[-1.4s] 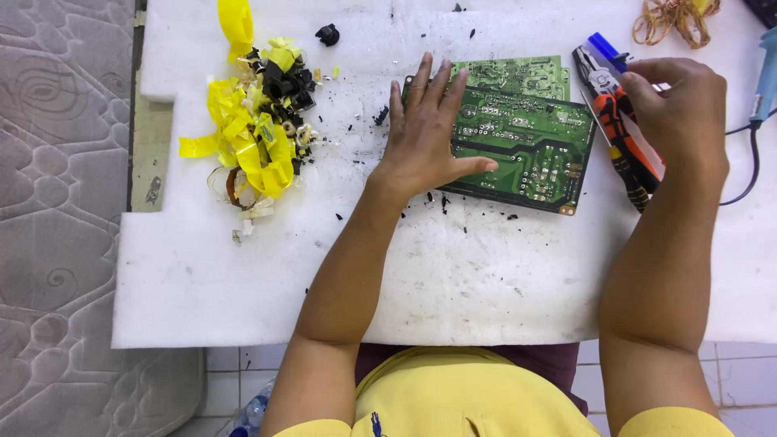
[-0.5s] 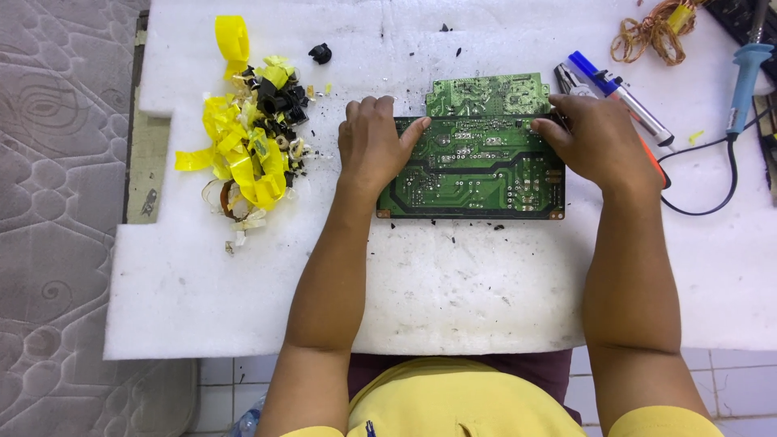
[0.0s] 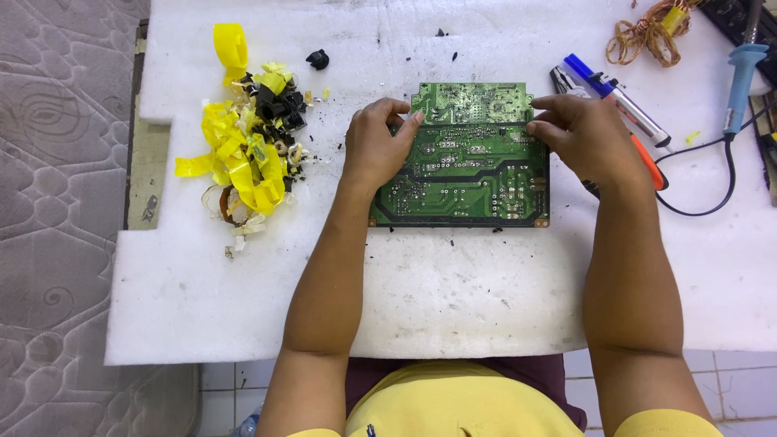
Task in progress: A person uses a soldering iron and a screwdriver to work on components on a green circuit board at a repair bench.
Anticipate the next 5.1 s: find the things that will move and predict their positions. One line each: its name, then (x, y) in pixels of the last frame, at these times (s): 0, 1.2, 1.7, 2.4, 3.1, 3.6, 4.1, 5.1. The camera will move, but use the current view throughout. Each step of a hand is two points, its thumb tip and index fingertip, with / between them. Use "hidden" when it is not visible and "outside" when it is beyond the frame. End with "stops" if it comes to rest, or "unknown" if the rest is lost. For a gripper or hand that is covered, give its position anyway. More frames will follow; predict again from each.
large green circuit board with black border: (460, 175) (450, 171) (449, 167) (452, 158) (458, 166) stops
small light green circuit board: (471, 104) (449, 102) stops
black and yellow screwdriver: hidden (585, 190) (580, 183) (567, 156) (498, 132) (412, 75) (391, 95) (419, 103)
blue and silver desoldering pump: (618, 98) (618, 98) (618, 98) (618, 98) (618, 98) (615, 95) (611, 97) (634, 83)
left hand: (420, 116)/(410, 112) (393, 105)/(382, 97) (392, 109)/(381, 123) (452, 125)/(438, 103) (487, 154)/(491, 132) (399, 92)/(392, 76) (365, 77)/(349, 60) (424, 101)/(424, 73)
right hand: (531, 127)/(534, 106) (515, 135)/(523, 96) (531, 142)/(532, 135) (600, 73)/(602, 85) (564, 70)/(559, 72) (629, 117)/(640, 110) (632, 114)/(636, 105) (683, 48)/(666, 41)

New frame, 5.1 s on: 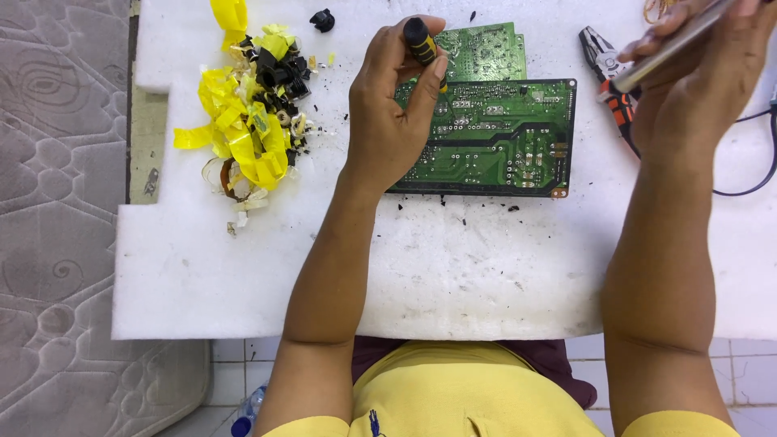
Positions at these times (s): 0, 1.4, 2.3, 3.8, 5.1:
black and yellow screwdriver: (432, 63) (432, 65) (362, 86) (355, 62) (365, 82)
blue and silver desoldering pump: (686, 39) (678, 66) (665, 100) stops
left hand: (438, 62)/(439, 28) (439, 70)/(437, 41) (383, 90)/(354, 107) (385, 41)/(394, 40) (386, 86)/(362, 73)
right hand: outside (665, 80)/(662, 80) (450, 213)/(432, 137) outside/(717, 13) (537, 94)/(551, 56)

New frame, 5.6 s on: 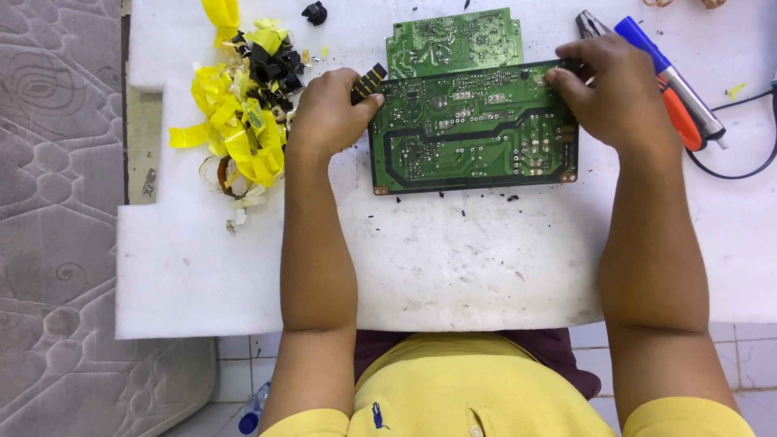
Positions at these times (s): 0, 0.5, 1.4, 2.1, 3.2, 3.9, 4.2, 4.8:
large green circuit board with black border: (474, 127) (471, 129) (472, 133) (472, 133) (472, 133) (472, 133) (472, 133) (509, 26)
black and yellow screwdriver: (368, 83) (362, 80) (419, 59) (451, 41) (450, 43) (369, 53) (368, 87) (320, 56)
blue and silver desoldering pump: (671, 80) (671, 80) (702, 46) (626, 35) (621, 51) (624, 53) (577, 78) (703, 61)
left hand: (380, 96)/(360, 110) (379, 89)/(356, 99) (411, 49)/(437, 18) (449, 60)/(475, 50) (448, 64)/(475, 51) (401, 63)/(380, 65) (381, 100)/(355, 119) (348, 41)/(335, 40)
right hand: (550, 73)/(557, 51) (575, 69)/(585, 54) (692, 61)/(703, 49) (598, 19)/outside (741, 23)/(626, 38) (596, 51)/(615, 39) (567, 95)/(584, 89) (662, 25)/(685, 24)

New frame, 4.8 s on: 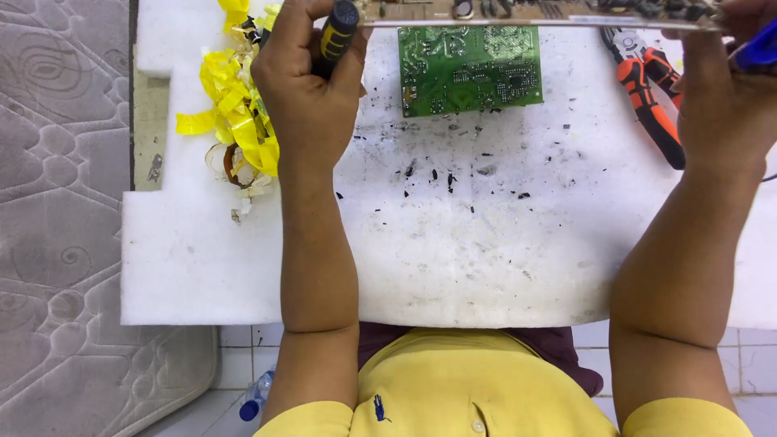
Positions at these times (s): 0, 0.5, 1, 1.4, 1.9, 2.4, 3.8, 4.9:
large green circuit board with black border: (534, 15) (529, 38) (504, 97) (492, 115) stops
black and yellow screwdriver: (335, 41) (340, 34) (362, 55) (370, 64) (360, 55) (416, 23) (457, 68) (443, 72)
blue and silver desoldering pump: (753, 53) (738, 33) (671, 36) (633, 43) (658, 30) (633, 33) (638, 35) (699, 42)
left hand: (364, 26)/(351, 25) (378, 38)/(368, 20) (391, 79)/(382, 69) (393, 88)/(384, 82) (390, 67)/(363, 78) (438, 39)/(446, 2) (458, 72)/(486, 93) (438, 59)/(468, 93)
right hand: (690, 20)/(715, 20) (665, 27)/(697, 20) (611, 45)/(634, 35) (588, 69)/(609, 61) (622, 37)/(632, 26) (637, 12)/(636, 1) (671, 7)/(639, 6) outside/(692, 46)

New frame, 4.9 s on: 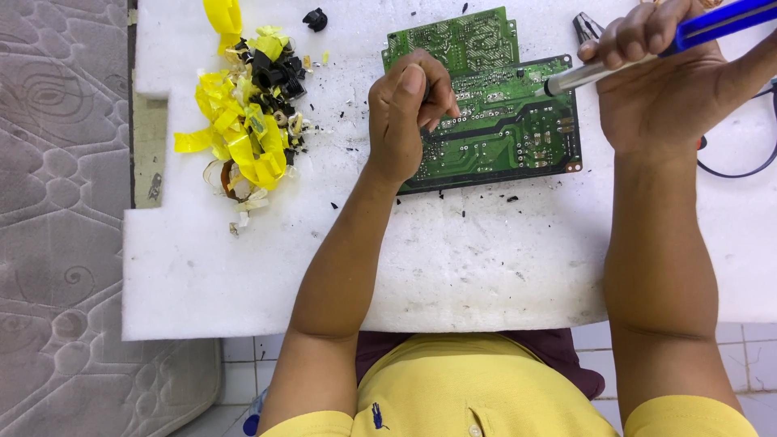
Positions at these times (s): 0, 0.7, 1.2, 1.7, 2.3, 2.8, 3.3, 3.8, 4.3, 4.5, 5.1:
black and yellow screwdriver: (422, 83) (435, 86) (434, 86) (439, 89) (419, 88) (420, 98) (491, 133) stops
blue and silver desoldering pump: (662, 45) (636, 55) (604, 57) (584, 54) (606, 44) (653, 30) (660, 42) (642, 55) (598, 67) (592, 70) (548, 59)
left hand: (416, 71)/(448, 101) (439, 81)/(463, 109) (443, 82)/(466, 111) (452, 87)/(469, 115) (410, 67)/(443, 98) (382, 67)/(432, 104) (488, 119)/(513, 153) (484, 113)/(510, 150) (487, 113)/(512, 150) stops
right hand: outside/(656, 49) (671, 19)/(649, 33) (634, 35)/(604, 42) (560, 43)/(580, 15) outside outside outside/(661, 38) (721, 8)/(652, 44) (631, 34)/(594, 65) (621, 37)/(583, 72) (540, 54)/(527, 44)

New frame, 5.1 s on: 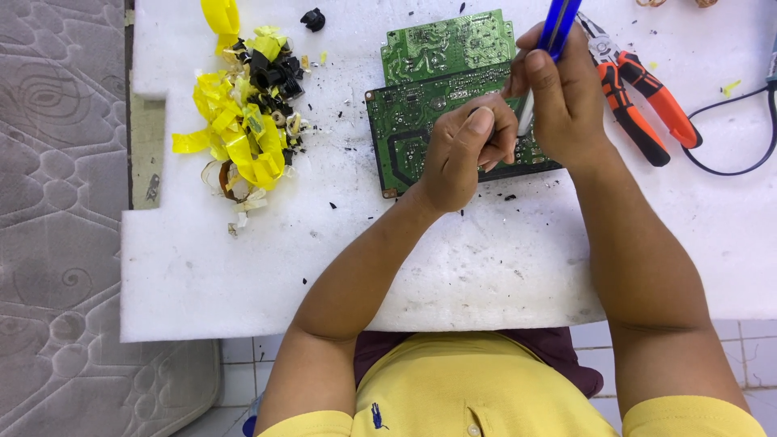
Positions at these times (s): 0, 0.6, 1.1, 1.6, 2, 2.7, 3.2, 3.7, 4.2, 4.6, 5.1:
black and yellow screwdriver: (488, 129) (485, 128) (456, 117) (454, 116) (457, 117) (443, 115) (461, 124) stops
blue and silver desoldering pump: (545, 58) (589, 57) (588, 65) (599, 50) (636, 41) (582, 45) (560, 53) (540, 59) (663, 45) (671, 47) (619, 51)
left hand: (488, 113)/(511, 149) (487, 112)/(510, 149) (437, 94)/(476, 132) (446, 99)/(479, 130) (454, 99)/(482, 133) (433, 98)/(467, 129) (461, 107)/(485, 139) stops
right hand: (537, 53)/(524, 43) (561, 45)/(567, 46) (560, 78)/(569, 78) (575, 62)/(583, 65) (612, 21)/(641, 1) (595, 25)/(588, 0) (560, 44)/(554, 16) (528, 66)/(518, 43) outside/(654, 48) (771, 16)/(676, 39) (656, 14)/(616, 43)

